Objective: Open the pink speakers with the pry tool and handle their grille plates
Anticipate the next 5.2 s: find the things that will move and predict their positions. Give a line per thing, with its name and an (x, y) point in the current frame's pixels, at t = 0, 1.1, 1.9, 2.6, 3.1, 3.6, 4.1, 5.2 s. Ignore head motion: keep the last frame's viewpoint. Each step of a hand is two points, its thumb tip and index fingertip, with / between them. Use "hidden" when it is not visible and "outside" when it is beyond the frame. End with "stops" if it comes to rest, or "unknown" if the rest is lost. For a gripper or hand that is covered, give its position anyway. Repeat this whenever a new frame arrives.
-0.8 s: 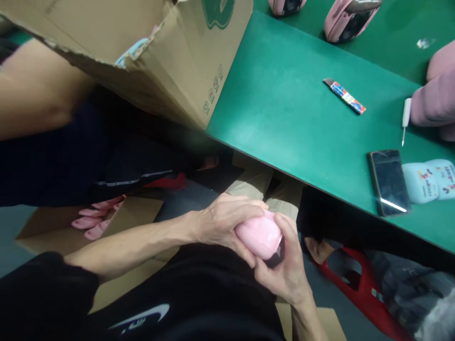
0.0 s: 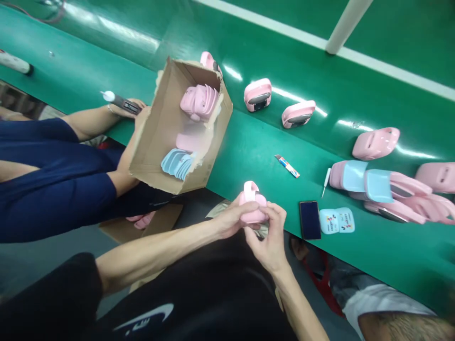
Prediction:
pink speaker with handle: (252, 205) (251, 200) (258, 183) (265, 187) (262, 186) (264, 189) (271, 191) (277, 188)
left hand: (262, 206)/(263, 193) (260, 199)/(263, 185) (258, 165)/(259, 177) (271, 180)/(256, 181) (268, 183)/(255, 182) (270, 184)/(257, 184) (277, 188)/(269, 182) (283, 188)/(276, 180)
right hand: (253, 224)/(262, 208) (259, 215)/(262, 182) (248, 194)/(268, 175) (276, 182)/(272, 184) unknown

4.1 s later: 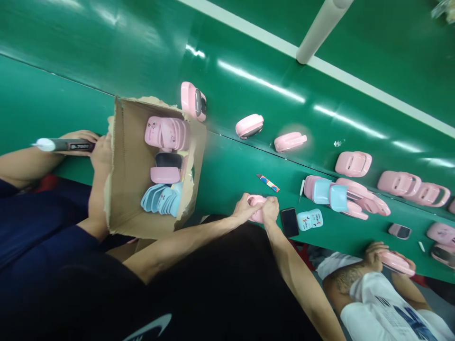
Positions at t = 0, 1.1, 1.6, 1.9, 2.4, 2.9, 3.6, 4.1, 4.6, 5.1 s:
pink speaker with handle: (257, 207) (262, 203) (263, 207) (270, 229) (270, 248) (264, 254) (267, 232) (269, 242) (271, 246) (269, 248)
pink cartoon-printed grille plate: hidden hidden hidden (271, 227) (270, 246) hidden hidden (262, 259) (264, 261) (263, 265)
left hand: (262, 206)/(254, 200) (267, 205)/(260, 196) (266, 212)/(262, 198) (267, 245)/(269, 232) (266, 262)/(275, 254) (257, 269)/(265, 243) (264, 252)/(269, 215) (267, 256)/(270, 225) (268, 255)/(270, 229) (261, 266)/(274, 228)
right hand: (266, 195)/(269, 195) (273, 192)/(274, 194) (278, 197)/(268, 196) (288, 231)/(283, 215) (288, 253)/(285, 234) (287, 259)/(282, 242) (274, 253)/(284, 240) (269, 260)/(280, 228) (279, 257)/(281, 234) (283, 266)/(283, 235)

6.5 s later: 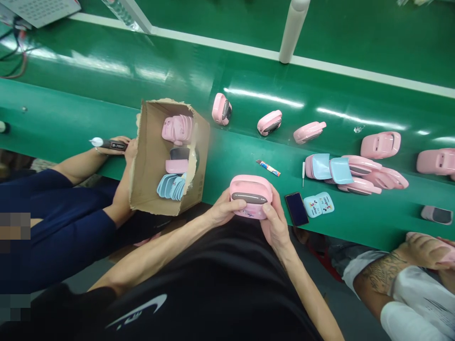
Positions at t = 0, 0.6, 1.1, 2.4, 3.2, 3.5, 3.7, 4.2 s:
pink speaker with handle: (250, 196) (253, 196) (255, 196) (250, 203) (263, 192) (267, 193) stops
left hand: (247, 204)/(257, 190) (252, 202)/(256, 184) (252, 202)/(259, 183) (250, 209)/(256, 192) (258, 190)/(256, 187) (261, 193)/(259, 188) (261, 185)/(260, 187) (261, 185)/(260, 188)
right hand: (266, 205)/(266, 184) (266, 200)/(263, 185) (272, 195)/(263, 183) (251, 213)/(264, 191) (267, 188)/(261, 187) (271, 189)/(269, 189) (269, 187)/(270, 190) (270, 189)/(272, 195)

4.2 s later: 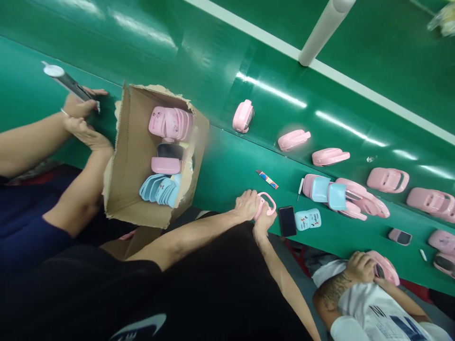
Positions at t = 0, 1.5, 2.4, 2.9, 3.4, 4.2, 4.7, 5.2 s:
pink speaker with handle: (264, 206) (275, 200) (267, 278) (271, 242) (265, 238) (260, 227) (259, 222) (255, 200)
left hand: (258, 197)/(256, 199) (269, 181)/(273, 191) (287, 269)/(289, 262) (270, 209)/(278, 214) (276, 226)/(276, 214) (260, 203)/(263, 212) (252, 202)/(256, 203) (254, 195)/(249, 188)
right hand: (266, 201)/(267, 207) (274, 209)/(290, 200) (282, 260)/(280, 224) (290, 228)/(272, 221) (284, 240)/(272, 221) (268, 241)/(270, 215) (273, 238)/(270, 215) (255, 214)/(260, 197)

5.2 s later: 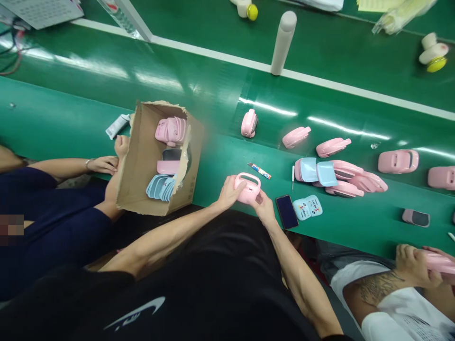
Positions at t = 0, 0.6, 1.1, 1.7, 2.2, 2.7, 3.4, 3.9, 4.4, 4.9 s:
pink speaker with handle: (247, 189) (249, 185) (248, 184) (248, 183) (250, 183) (246, 173) (244, 183) (235, 189) (252, 199) (262, 203)
left hand: (245, 183)/(241, 179) (250, 179)/(242, 180) (249, 179)/(241, 180) (253, 178)/(246, 176) (252, 172)/(249, 176) (135, 130)/(153, 124) (247, 164)/(245, 174) (247, 163)/(253, 183) (249, 173)/(253, 192) (267, 201)/(271, 197)
right hand: (247, 199)/(253, 186) (258, 179)/(255, 184) (258, 179)/(255, 185) (258, 180)/(254, 187) (258, 180)/(258, 186) (259, 179)/(255, 185) (252, 180)/(254, 183) (241, 194)/(252, 182) (261, 203)/(263, 193) (272, 207)/(280, 196)

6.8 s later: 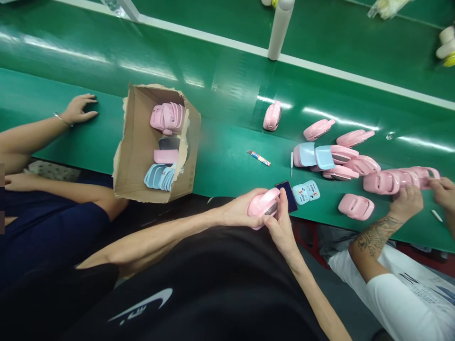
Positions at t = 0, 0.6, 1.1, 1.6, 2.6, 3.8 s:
pink speaker with handle: (264, 207) (263, 203) (262, 202) (259, 203) (258, 187) (250, 188)
pink cartoon-printed grille plate: hidden hidden (259, 216) (257, 215) (257, 191) (277, 199)
left hand: (266, 225)/(272, 194) (257, 221)/(273, 187) (257, 212)/(275, 189) (253, 207)/(269, 192) (255, 171)/(265, 178) (244, 171)/(259, 181)
right hand: (262, 218)/(281, 190) (258, 217)/(285, 189) (259, 214)/(278, 188) (268, 209)/(273, 191) (256, 202)/(274, 181) (264, 206)/(277, 199)

